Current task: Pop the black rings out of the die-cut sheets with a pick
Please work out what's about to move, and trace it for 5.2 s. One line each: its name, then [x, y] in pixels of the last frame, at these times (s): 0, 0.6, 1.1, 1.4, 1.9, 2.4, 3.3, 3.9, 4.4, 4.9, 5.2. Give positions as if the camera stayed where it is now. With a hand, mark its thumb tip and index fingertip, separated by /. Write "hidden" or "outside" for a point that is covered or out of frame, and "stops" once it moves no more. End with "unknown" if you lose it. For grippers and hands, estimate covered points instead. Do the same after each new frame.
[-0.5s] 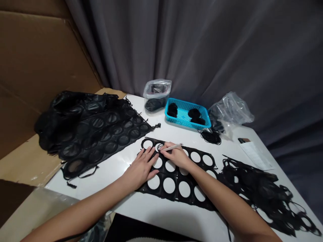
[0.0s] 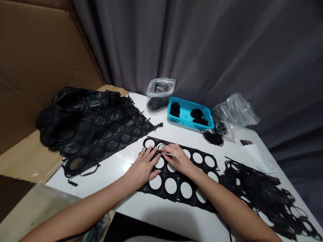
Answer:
white pen-shaped pick: [171, 155] [171, 135] [160, 146] [157, 153] [168, 144] [158, 163] [174, 165] [172, 170] [174, 168] [167, 185] [197, 139]
bunch of thin black rings: [161, 148] [160, 137] [149, 145] [148, 143] [152, 147] [143, 161] [159, 164] [158, 164] [158, 164] [159, 164] [187, 137]
left hand: [160, 170]/[161, 155] [154, 167]/[153, 153] [152, 168]/[153, 155] [151, 169]/[153, 156] [145, 178]/[147, 169] [145, 186]/[147, 175] [159, 188]/[160, 173] [158, 187]/[160, 173] stops
right hand: [162, 154]/[162, 157] [163, 137]/[166, 141] [151, 149]/[151, 152] [155, 144]/[153, 145] [157, 148]/[160, 152] [147, 166]/[147, 170] [163, 168]/[165, 172] [161, 170]/[163, 174] [162, 169]/[163, 173] [162, 171]/[157, 172] [186, 139]/[186, 143]

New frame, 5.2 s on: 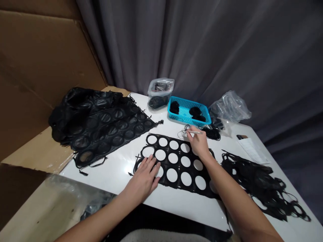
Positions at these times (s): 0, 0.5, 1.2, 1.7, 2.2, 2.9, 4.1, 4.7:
white pen-shaped pick: [195, 132] [188, 160] [183, 163] [205, 160] [196, 169] [216, 161] [238, 161] [230, 172]
bunch of thin black rings: [186, 131] [174, 157] [174, 153] [187, 158] [185, 160] [200, 160] [216, 162] [213, 162]
left hand: [158, 174]/[161, 164] [169, 177]/[173, 165] [168, 177]/[173, 165] [181, 179]/[185, 166] [180, 179]/[187, 167] [192, 178]/[198, 168] [201, 178]/[211, 169] [202, 179]/[213, 171]
right hand: [185, 133]/[185, 136] [177, 161]/[179, 165] [181, 154]/[177, 155] [191, 161]/[192, 165] [189, 167]/[187, 168] [204, 162]/[205, 166] [222, 160]/[224, 164] [216, 168]/[219, 173]

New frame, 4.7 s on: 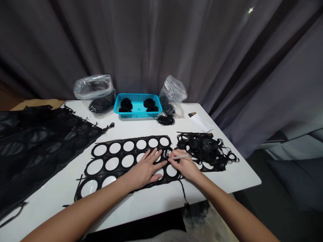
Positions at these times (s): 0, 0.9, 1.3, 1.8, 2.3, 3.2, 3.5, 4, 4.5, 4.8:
white pen-shaped pick: [181, 157] [181, 160] [179, 151] [176, 136] [174, 140] [164, 136] [158, 139] [161, 138] [155, 135] [162, 135]
bunch of thin black rings: [167, 154] [167, 154] [178, 136] [157, 147] [152, 146] [137, 140] [135, 141] [122, 135] [130, 139] [125, 145]
left hand: [161, 175]/[168, 162] [161, 176]/[169, 162] [160, 176]/[167, 163] [159, 153]/[158, 132] [145, 142]/[151, 132] [134, 135]/[136, 126] [133, 135]/[136, 127] [128, 132]/[128, 125] [140, 141]/[141, 131] [126, 155]/[141, 139]
right hand: [170, 158]/[172, 162] [170, 160]/[171, 163] [182, 138]/[180, 139] [161, 144]/[171, 144] [159, 144]/[165, 145] [147, 141]/[153, 144] [144, 143]/[150, 145] [144, 143]/[149, 146] [140, 144]/[144, 146] [149, 139]/[150, 141]

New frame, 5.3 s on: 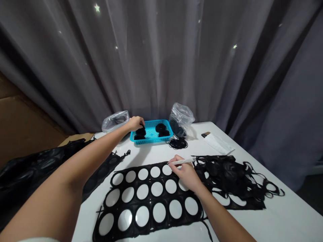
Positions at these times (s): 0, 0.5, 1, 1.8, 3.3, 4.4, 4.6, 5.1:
white pen-shaped pick: [182, 161] [181, 164] [182, 164] [191, 158] [208, 236] [198, 224] [194, 241] [183, 199]
bunch of thin black rings: [142, 125] [147, 124] [152, 125] hidden hidden hidden hidden hidden
bunch of thin black rings: hidden hidden hidden hidden hidden [178, 210] [177, 210] [169, 209]
left hand: [146, 126]/[145, 123] [151, 122]/[151, 121] [154, 124]/[155, 122] unknown
right hand: [170, 163]/[172, 167] [170, 164]/[172, 168] [171, 164]/[172, 167] [177, 156]/[178, 160] [199, 212]/[194, 211] [184, 223]/[182, 227] [185, 219]/[180, 218] [171, 207]/[173, 213]

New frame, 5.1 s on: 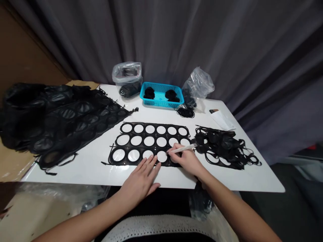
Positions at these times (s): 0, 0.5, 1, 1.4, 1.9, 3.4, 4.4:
white pen-shaped pick: [183, 149] [174, 163] [189, 130] [161, 160] [161, 162] [145, 162] [130, 158]
bunch of thin black rings: [169, 153] [162, 158] [177, 132] [146, 160] [147, 160] [131, 162] [115, 162]
left hand: [159, 182]/[162, 164] [158, 183]/[161, 166] [156, 185]/[160, 167] [146, 184]/[147, 167] [146, 183]/[147, 168] [134, 185]/[134, 170] [120, 184]/[121, 170]
right hand: [171, 152]/[172, 156] [164, 164]/[163, 167] [177, 131]/[178, 134] [150, 164]/[150, 167] [150, 165]/[150, 169] [135, 166]/[135, 170] [120, 165]/[120, 168]

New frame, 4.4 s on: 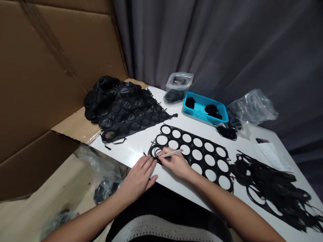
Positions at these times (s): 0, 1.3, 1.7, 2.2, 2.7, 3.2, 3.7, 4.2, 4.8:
white pen-shaped pick: [171, 154] [193, 116] [213, 97] [190, 97] [176, 126] [175, 128] [180, 129] [185, 130] [192, 132]
bunch of thin black rings: [157, 153] [174, 126] [195, 103] [186, 98] hidden hidden hidden hidden hidden
left hand: [156, 174]/[159, 162] [173, 127]/[175, 115] [165, 116]/[168, 114] [160, 113]/[164, 112] [165, 146]/[166, 138] [164, 145]/[166, 137] [165, 144]/[167, 137] [170, 147]/[173, 138] [168, 147]/[172, 138]
right hand: [161, 157]/[160, 159] [179, 122]/[183, 124] [194, 100]/[200, 102] [186, 103]/[187, 103] [168, 129]/[168, 131] [166, 130]/[167, 132] [182, 114]/[180, 116] [175, 132]/[175, 134] [189, 122]/[186, 124]

